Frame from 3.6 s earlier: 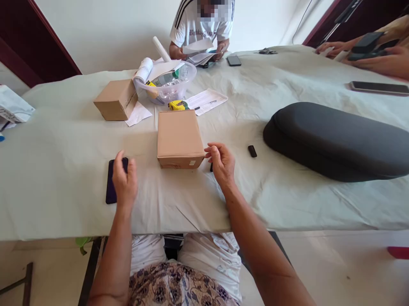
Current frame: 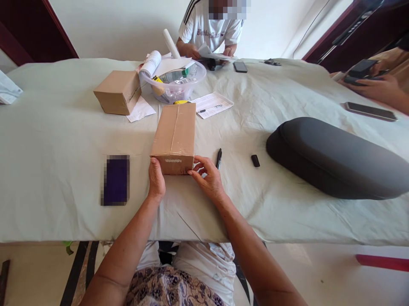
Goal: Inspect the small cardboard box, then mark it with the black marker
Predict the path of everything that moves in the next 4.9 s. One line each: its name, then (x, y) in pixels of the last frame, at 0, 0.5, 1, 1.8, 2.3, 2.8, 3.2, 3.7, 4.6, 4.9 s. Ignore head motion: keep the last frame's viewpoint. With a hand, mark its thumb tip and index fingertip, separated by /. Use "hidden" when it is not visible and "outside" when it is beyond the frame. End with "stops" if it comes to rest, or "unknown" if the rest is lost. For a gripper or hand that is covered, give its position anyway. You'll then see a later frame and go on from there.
small cardboard box with scribbled corner: (174, 140) (174, 141) (175, 140) (176, 138) (181, 138) (188, 143) (190, 143) (188, 143) (183, 143) (195, 144)
left hand: (150, 159)/(163, 146) (137, 154)/(152, 140) unknown
right hand: (189, 170)/(192, 158) (189, 176)/(192, 160) (186, 176)/(191, 159) (187, 175)/(188, 157) (214, 157)/(228, 146) (198, 165)/(228, 143) (196, 166)/(229, 144) (201, 162)/(228, 145) (218, 159)/(215, 152) (229, 156)/(228, 149)

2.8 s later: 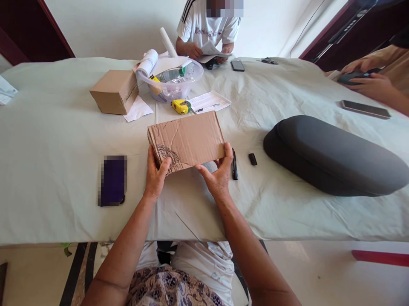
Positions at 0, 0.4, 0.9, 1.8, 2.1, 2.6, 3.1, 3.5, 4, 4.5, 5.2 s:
small cardboard box with scribbled corner: (186, 142) (188, 142) (186, 142) (180, 142) (192, 143) (194, 146) (196, 146) (186, 142) (195, 143) (188, 144) (185, 139)
left hand: (169, 157)/(154, 141) (181, 166)/(153, 142) (182, 166)/(153, 143) (155, 154)/(149, 142) (161, 154)/(156, 142) (168, 159)/(154, 141) (179, 165)/(153, 142) (170, 159)/(147, 144) (184, 165)/(156, 150) (164, 157)/(149, 148) (152, 159)/(151, 155)
right hand: (196, 164)/(225, 142) (194, 166)/(227, 143) (198, 162)/(225, 144) (215, 158)/(213, 151) (226, 155)/(225, 148) (232, 155)/(230, 154) (232, 155)/(230, 151) (210, 161)/(223, 144) (193, 165)/(228, 145) (224, 160)/(227, 153) (210, 158)/(210, 158)

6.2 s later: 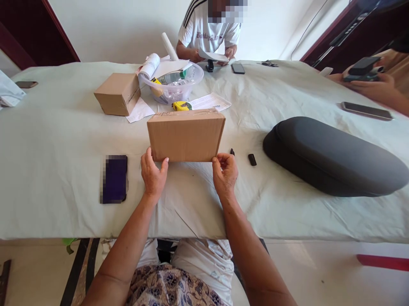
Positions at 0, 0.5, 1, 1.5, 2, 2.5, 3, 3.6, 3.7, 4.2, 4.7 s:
small cardboard box with scribbled corner: (185, 137) (184, 139) (183, 141) (182, 139) (185, 138) (184, 140) (176, 142) (177, 139) (177, 139) (174, 136) (182, 136)
left hand: (167, 158)/(150, 148) (179, 163)/(147, 147) (179, 163)/(146, 147) (173, 160)/(145, 144) (161, 154)/(148, 146) (168, 156)/(145, 146) (163, 153)/(135, 147) (185, 165)/(175, 159) (185, 165)/(176, 159) (185, 165)/(175, 158) (189, 168)/(177, 156)
right hand: (214, 159)/(214, 158) (193, 163)/(212, 158) (194, 162)/(210, 160) (207, 159)/(212, 160) (215, 157)/(214, 162) (208, 158)/(212, 166) (195, 165)/(202, 172) (184, 171)/(192, 178) (183, 172)/(192, 178) (185, 170)/(193, 177) (206, 168)/(228, 145)

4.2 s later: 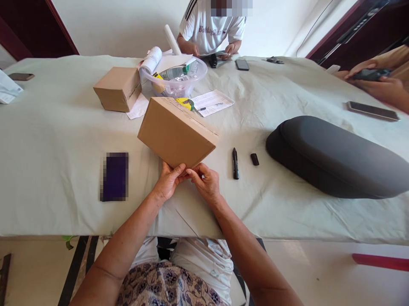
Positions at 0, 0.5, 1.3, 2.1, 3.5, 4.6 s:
small cardboard box with scribbled corner: (176, 133) (184, 134) (186, 139) (186, 141) (180, 141) (189, 143)
left hand: (187, 164)/(176, 156) (191, 167)/(179, 154) (179, 161)/(163, 143) (180, 159)/(162, 142) (166, 154)/(161, 137) (154, 157)/(164, 148)
right hand: (187, 169)/(194, 176) (208, 167)/(232, 144) (206, 161)/(210, 153) (202, 163)/(210, 150) (202, 162)/(201, 148) (212, 158)/(210, 143)

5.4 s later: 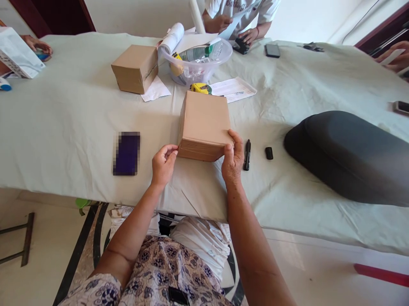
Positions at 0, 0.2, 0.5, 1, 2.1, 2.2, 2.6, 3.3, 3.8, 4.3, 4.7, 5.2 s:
small cardboard box with scribbled corner: (204, 127) (203, 128) (202, 128) (204, 126) (203, 123) (203, 124) (205, 123) (197, 119) (197, 118) (198, 115) stops
black marker: (247, 155) (247, 155) (247, 155) (247, 155) (247, 155) (247, 155) (247, 155) (247, 155) (245, 152) (258, 144) (194, 149) (197, 146)
left hand: (177, 150)/(178, 149) (177, 150)/(176, 150) (175, 155)/(177, 152) (175, 143)/(175, 145) (177, 145)/(177, 125) (177, 144)/(177, 131) (179, 137)/(179, 127) (182, 140)/(175, 123) (177, 136)/(173, 123) (174, 134)/(172, 125) (175, 136)/(174, 127) (166, 132)/(174, 131)
right hand: (228, 144)/(227, 131) (226, 144)/(225, 131) (225, 144)/(225, 131) (224, 144)/(224, 131) (208, 154)/(229, 129) (208, 152)/(226, 129) (215, 150)/(230, 130) (232, 146)/(232, 133) (243, 157)/(238, 151) (251, 145)/(259, 138) (187, 146)/(192, 140) (189, 139)/(191, 138)

